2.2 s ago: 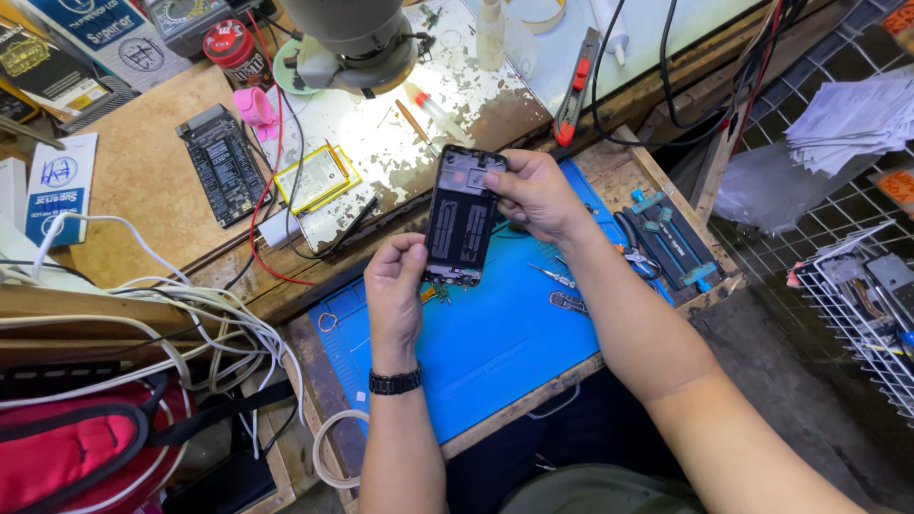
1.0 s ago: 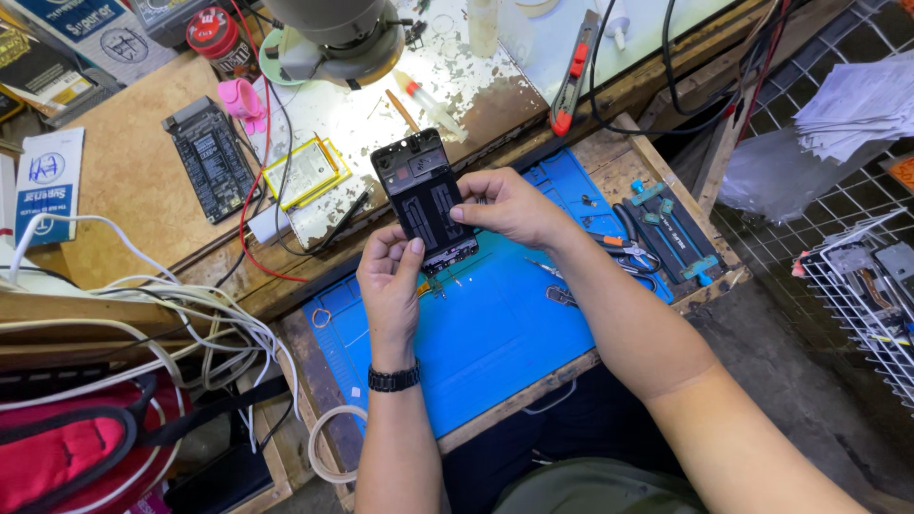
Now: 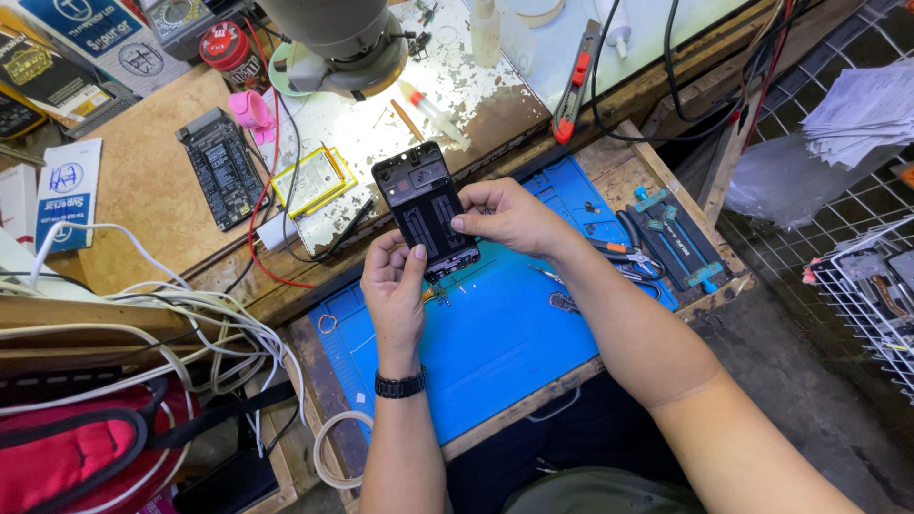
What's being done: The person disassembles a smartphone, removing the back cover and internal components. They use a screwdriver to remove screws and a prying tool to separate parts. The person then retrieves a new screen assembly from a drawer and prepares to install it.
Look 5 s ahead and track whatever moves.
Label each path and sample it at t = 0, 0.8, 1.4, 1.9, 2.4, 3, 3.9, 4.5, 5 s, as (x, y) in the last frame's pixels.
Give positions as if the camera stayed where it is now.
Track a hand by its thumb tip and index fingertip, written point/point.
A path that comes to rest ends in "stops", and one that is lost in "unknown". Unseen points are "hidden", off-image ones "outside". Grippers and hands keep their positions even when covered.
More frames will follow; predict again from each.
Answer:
black and gray smartphone frame: (426, 210) (397, 239) (443, 233) (452, 255) (462, 277) (456, 278) stops
left hand: (421, 248)/(410, 231) (367, 267)/(418, 221) (424, 250)/(424, 235) (417, 256)/(406, 238) (413, 255)/(410, 249) (392, 251)/(391, 248) (389, 246)/(398, 238) (386, 247)/(391, 251) (395, 248)/(397, 245)
right hand: (455, 225)/(452, 225) (458, 209)/(450, 212) (459, 210)/(443, 201) (455, 228)/(454, 234) (448, 263)/(478, 267) (446, 263)/(466, 270) stops

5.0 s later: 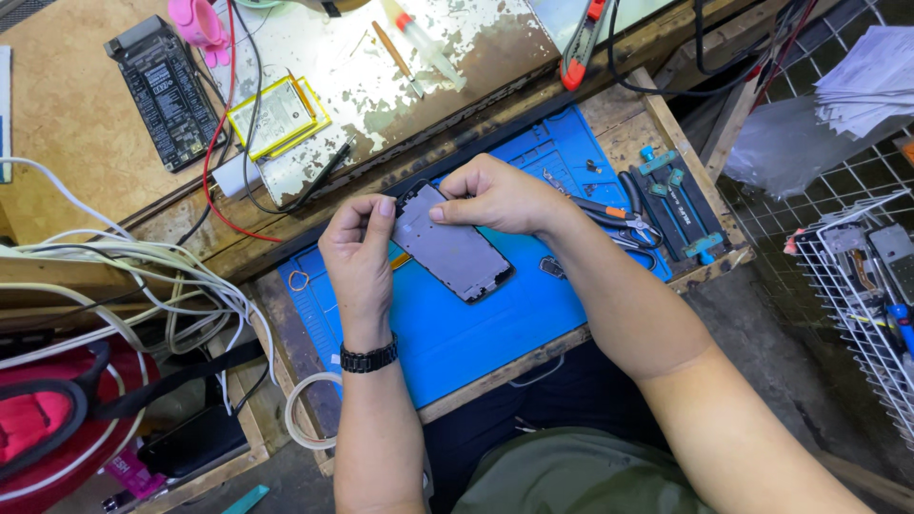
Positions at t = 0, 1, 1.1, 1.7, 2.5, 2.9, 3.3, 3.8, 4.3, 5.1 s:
black and gray smartphone frame: (448, 241) (413, 198) (408, 192) (409, 189) (416, 160) (390, 148) (373, 197) (380, 210) (386, 220) (398, 225)
left hand: (384, 201)/(386, 198) (404, 205)/(405, 199) (398, 203)/(400, 199) (399, 202)/(398, 197) (427, 215)/(419, 189) (414, 208)/(402, 186) (385, 208)/(353, 186) (354, 206)/(351, 194) (352, 206)/(358, 204) (363, 205)/(374, 207)
right hand: (434, 218)/(469, 225) (439, 197)/(446, 205) (436, 204)/(454, 210) (439, 201)/(461, 209) (444, 170)/(452, 185) (445, 193)/(449, 195) (436, 224)/(447, 223) (431, 242)/(458, 239) (434, 252)/(455, 248) (427, 230)/(450, 233)

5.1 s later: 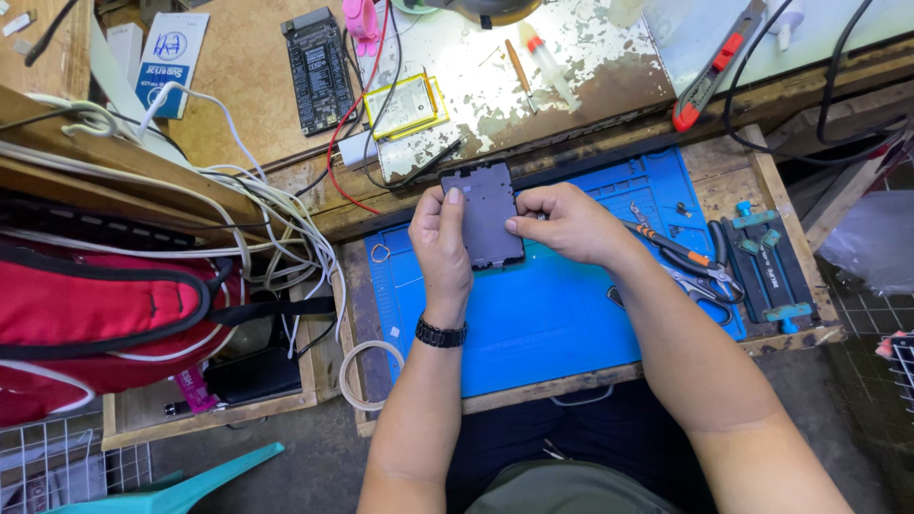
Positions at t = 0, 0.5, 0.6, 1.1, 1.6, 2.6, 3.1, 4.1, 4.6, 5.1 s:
black and gray smartphone frame: (483, 216) (485, 215) (484, 216) (495, 195) (488, 213) (489, 209) (493, 215) (498, 199) stops
left hand: (458, 190)/(466, 194) (461, 188)/(469, 186) (461, 188)/(470, 182) (429, 185)/(427, 178) (473, 192)/(465, 191) (469, 191)/(462, 188) (472, 194)/(469, 193) (417, 186)/(412, 178) (484, 195)/(464, 171) (511, 214)/(479, 168)
right hand: (507, 227)/(527, 234) (508, 225)/(525, 237) (508, 225)/(526, 236) (518, 211)/(524, 222) (510, 226)/(532, 236) (511, 223)/(529, 230) (510, 229)/(537, 235) (519, 211)/(536, 223) (522, 202)/(526, 211) (513, 221)/(515, 212)

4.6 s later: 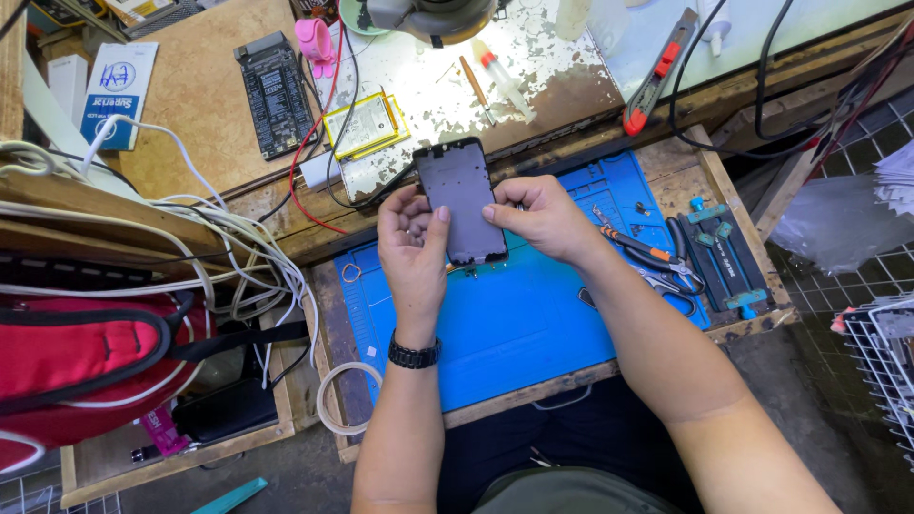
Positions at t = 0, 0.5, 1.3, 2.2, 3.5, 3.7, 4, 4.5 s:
left hand: (447, 209)/(426, 187) (475, 225)/(440, 182) (408, 210)/(463, 183) (428, 212)/(448, 196) (442, 208)/(432, 188) (447, 210)/(438, 192) (431, 206)/(436, 203) (439, 207)/(432, 203)
right hand: (485, 212)/(490, 221) (478, 232)/(480, 222) (495, 191)/(490, 181) (500, 190)/(493, 187) (483, 212)/(488, 218) (485, 210)/(485, 215) (483, 216)/(488, 220) (478, 221)/(485, 228)

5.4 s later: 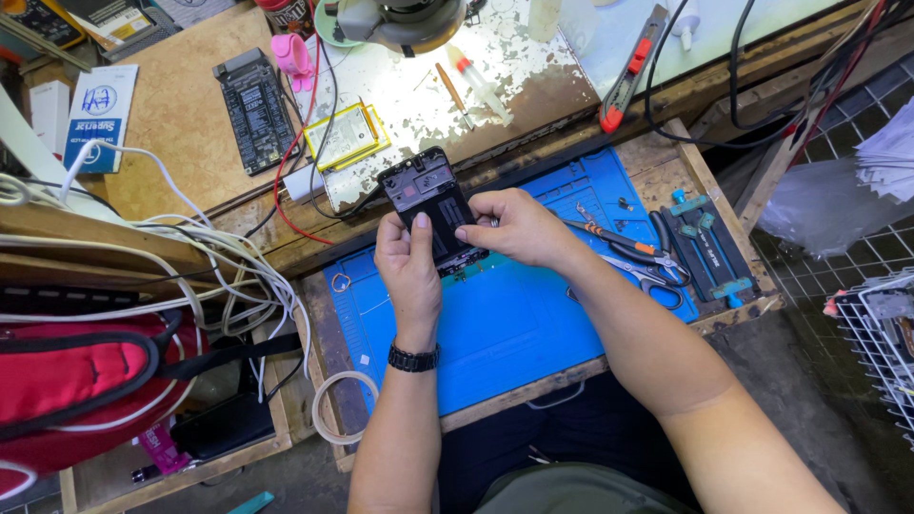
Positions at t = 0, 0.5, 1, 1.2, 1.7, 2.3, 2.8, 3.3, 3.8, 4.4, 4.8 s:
left hand: (424, 218)/(423, 216) (424, 219)/(422, 219) (439, 219)/(428, 206) stops

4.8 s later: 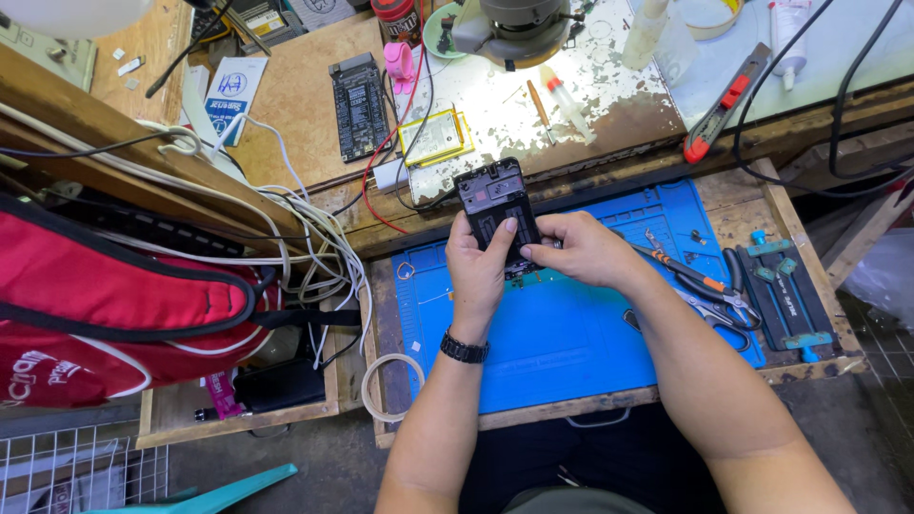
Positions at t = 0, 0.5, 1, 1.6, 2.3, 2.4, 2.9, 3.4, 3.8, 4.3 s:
black and gray smartphone frame: (500, 217) (501, 212) (657, 132) (617, 132) (604, 109) (604, 109) (604, 109) (604, 109) (604, 109) (606, 101)
left hand: (509, 221)/(498, 204) (510, 217)/(495, 201) (509, 218)/(507, 206) (514, 219)/(513, 209) (525, 228)/(524, 216) (527, 229)/(526, 218) (542, 237)/(536, 231) (552, 248)/(546, 246) (554, 254)/(549, 251) (621, 163)/(624, 122)
right hand: (526, 252)/(536, 255) (534, 250)/(537, 252) (671, 152)/(661, 161) (637, 150)/(641, 172) (670, 142)/(667, 142) (680, 186)/(672, 183) outside outside outside/(729, 491) (729, 489)/(733, 462)

